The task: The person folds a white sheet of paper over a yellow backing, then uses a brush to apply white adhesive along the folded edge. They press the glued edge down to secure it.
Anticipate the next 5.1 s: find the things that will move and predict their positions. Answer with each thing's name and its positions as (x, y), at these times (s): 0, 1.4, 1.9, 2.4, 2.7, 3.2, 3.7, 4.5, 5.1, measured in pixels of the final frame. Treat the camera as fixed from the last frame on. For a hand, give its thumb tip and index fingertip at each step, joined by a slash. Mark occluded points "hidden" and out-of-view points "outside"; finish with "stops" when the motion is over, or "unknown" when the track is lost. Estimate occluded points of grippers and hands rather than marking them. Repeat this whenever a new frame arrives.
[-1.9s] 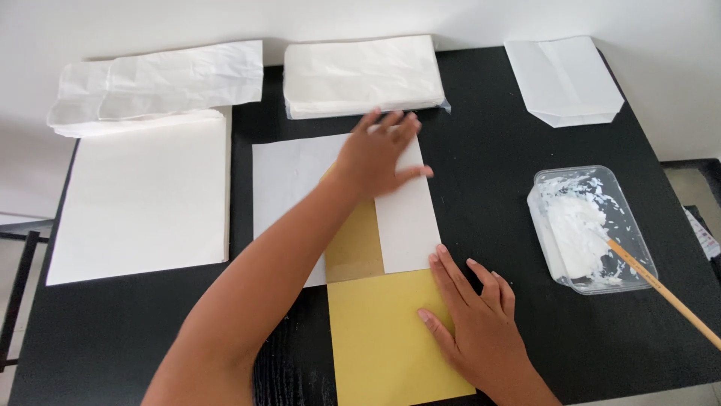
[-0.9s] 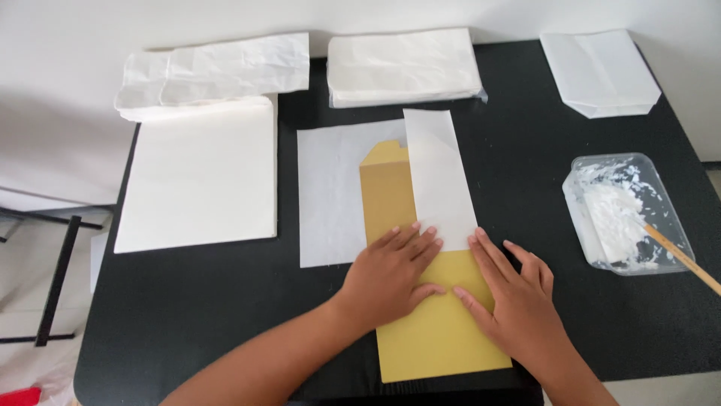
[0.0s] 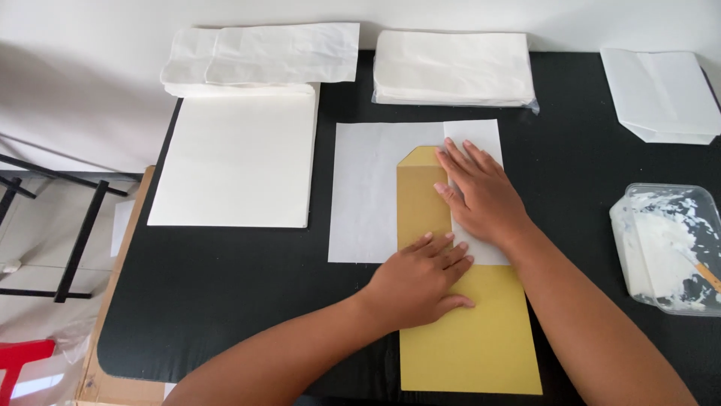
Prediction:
white paper sheet with folded flaps: (418, 192) (428, 193) (457, 192) stops
left hand: (475, 305)/(469, 260) (376, 192)/(324, 151) (448, 221)/(444, 183) (443, 242)/(455, 209) (460, 261)/(462, 218) (468, 272)/(463, 218) (466, 253)/(464, 209) (466, 250)/(464, 204) (461, 248)/(461, 203)
right hand: (435, 185)/(436, 154) (440, 185)/(441, 155) (444, 188)/(444, 158) (459, 182)/(449, 149) (466, 183)/(455, 142) (489, 226)/(479, 189) (485, 266)/(484, 223) (483, 267)/(483, 223) (465, 295)/(458, 256)

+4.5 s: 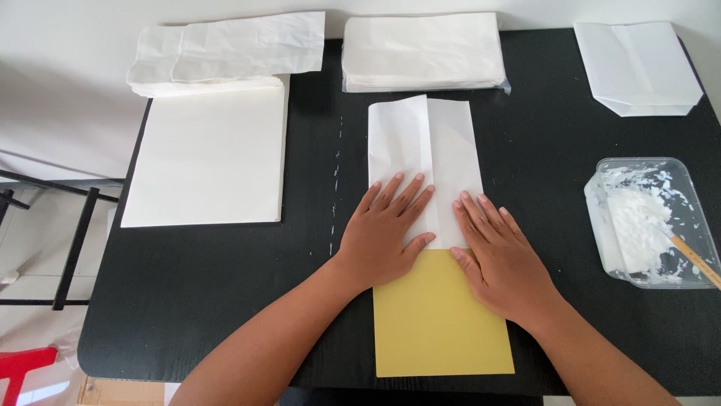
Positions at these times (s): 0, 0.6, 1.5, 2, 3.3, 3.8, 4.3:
white paper sheet with folded flaps: (426, 173) (426, 175) (438, 168) (424, 184) (425, 188) stops
yellow card backing template: (433, 251) (433, 253) (432, 243) (438, 263) stops
left hand: (434, 235)/(432, 189) (429, 233)/(429, 188) (435, 143)/(425, 108) (405, 164)/(407, 123) (408, 185)/(415, 134) (399, 236)/(409, 187) (408, 182)/(408, 136)
right hand: (453, 251)/(453, 207) (436, 280)/(427, 241) (437, 276)/(431, 231) (450, 292)/(433, 249) (420, 299)/(409, 246) stops

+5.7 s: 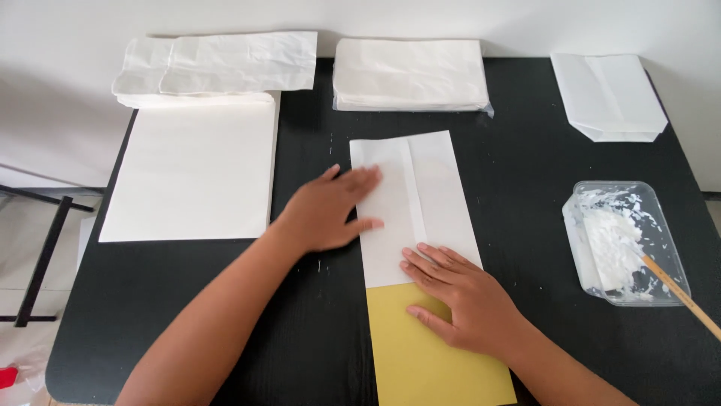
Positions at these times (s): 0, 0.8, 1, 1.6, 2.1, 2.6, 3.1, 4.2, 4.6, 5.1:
white paper sheet with folded flaps: (412, 208) (414, 205) (414, 205) (413, 205) (413, 207) (428, 208) (428, 208) (428, 208) (428, 208) (445, 209)
yellow card backing template: (427, 284) (426, 283) (426, 284) (427, 282) (426, 284) (447, 283) stops
long wooden glue brush: (695, 311) (695, 311) (695, 311) (695, 311) (695, 311) (695, 311) (695, 311) outside outside outside
left hand: (379, 223)/(379, 172) (370, 322)/(378, 256) (363, 262)/(364, 210) (373, 231)/(375, 179) (389, 345)/(394, 283) (392, 292)/(383, 223) (398, 293)/(403, 228) (419, 291)/(429, 241) (426, 290)/(433, 244) (495, 296)/(486, 281)
right hand: (409, 309)/(398, 263) (409, 310)/(398, 262) (409, 311)/(397, 263) (411, 308)/(400, 261) (416, 304)/(399, 263) (495, 316)/(480, 299) (688, 383)/(693, 375) outside outside outside

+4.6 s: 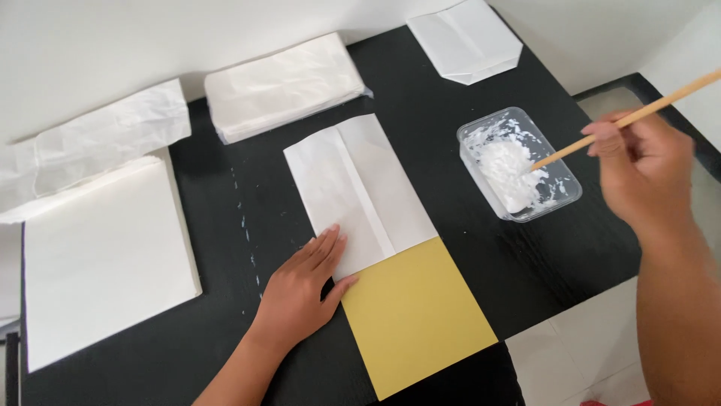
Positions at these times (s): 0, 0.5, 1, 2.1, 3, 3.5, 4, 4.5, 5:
white paper sheet with folded flaps: (358, 196) (357, 197) (357, 196) (334, 215) (332, 214) (331, 202) stops
long wooden glue brush: (631, 118) (654, 118) (673, 121) (602, 128) (467, 128) (404, 129) (155, 182) (151, 225) (148, 231)
left hand: (355, 279)/(345, 236) (410, 260)/(400, 250) (373, 240)/(387, 246) (289, 310)/(293, 282) (340, 325)/(313, 272) (338, 321)/(311, 269) (339, 329)/(303, 274) (351, 347)/(308, 282) (359, 347)/(317, 284)
right hand: (598, 121)/(588, 131) (631, 119)/(614, 124) (638, 120)/(615, 136) (630, 111)/(613, 120) unknown

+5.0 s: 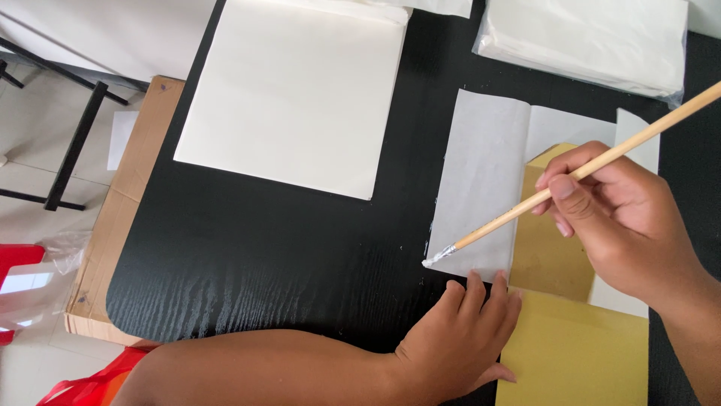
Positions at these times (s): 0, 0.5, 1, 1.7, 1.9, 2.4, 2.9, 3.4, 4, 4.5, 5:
long wooden glue brush: (581, 173) (576, 174) (576, 170) (578, 161) (580, 152) (571, 143) (576, 145) (583, 149) (583, 156) (589, 180) (594, 183)
right hand: (554, 183)/(542, 196) (553, 179)/(543, 193) (544, 182)/(539, 196) (554, 166)/(547, 180) (555, 154)/(552, 169) (539, 147)/(537, 165) (540, 154)/(537, 168) (545, 158)/(544, 170) (554, 167)/(548, 174) (566, 187)/(565, 182) (575, 187)/(577, 180)

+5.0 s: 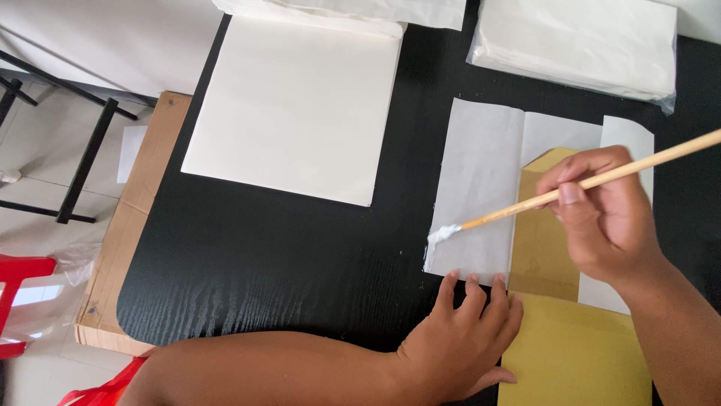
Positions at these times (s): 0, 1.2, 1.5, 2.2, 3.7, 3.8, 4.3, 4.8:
long wooden glue brush: (584, 185) (587, 189) (593, 185) (601, 178) (551, 93) (566, 83) (574, 85) (593, 117)
right hand: (566, 189)/(568, 182) (568, 190)/(570, 183) (578, 186)/(581, 181) (581, 178)/(587, 171) (527, 96)/(531, 106) (538, 84)/(541, 99) (552, 87)/(552, 97) (580, 124)/(575, 127)

